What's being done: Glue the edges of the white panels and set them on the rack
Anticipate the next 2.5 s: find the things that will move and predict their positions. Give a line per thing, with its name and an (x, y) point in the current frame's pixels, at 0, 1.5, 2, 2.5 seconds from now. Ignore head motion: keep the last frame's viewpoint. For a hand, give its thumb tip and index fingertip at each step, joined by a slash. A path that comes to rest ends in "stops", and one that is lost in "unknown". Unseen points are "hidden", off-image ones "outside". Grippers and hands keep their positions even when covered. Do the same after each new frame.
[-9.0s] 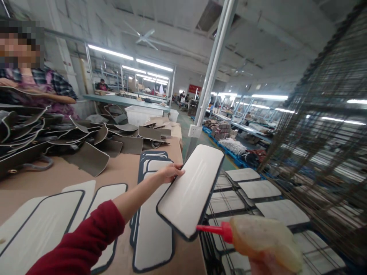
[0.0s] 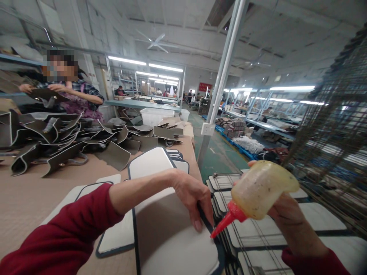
wide white panel with dark border: (169, 218) (155, 213) (149, 210) (145, 208)
left hand: (195, 255)/(206, 239) (180, 239)/(192, 227) (184, 220)/(190, 209) (186, 198)/(187, 196)
right hand: (265, 190)/(252, 166) (258, 195)/(257, 169) unknown

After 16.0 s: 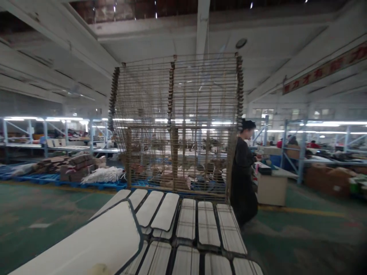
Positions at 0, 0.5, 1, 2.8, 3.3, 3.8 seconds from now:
glue bottle with red nozzle: hidden hidden outside hidden (72, 271) (81, 269)

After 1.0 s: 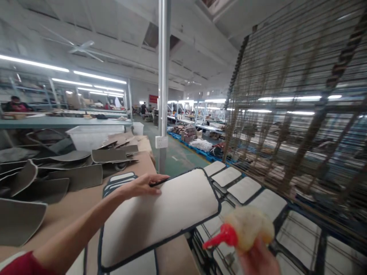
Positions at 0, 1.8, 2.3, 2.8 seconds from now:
glue bottle with red nozzle: (247, 228) hidden (248, 202) (250, 204)
wide white panel with dark border: (159, 215) (117, 253) (117, 251) (111, 248)
left hand: (162, 195)/(171, 182) (127, 219)/(150, 205) (125, 218)/(149, 204) (123, 216)/(146, 202)

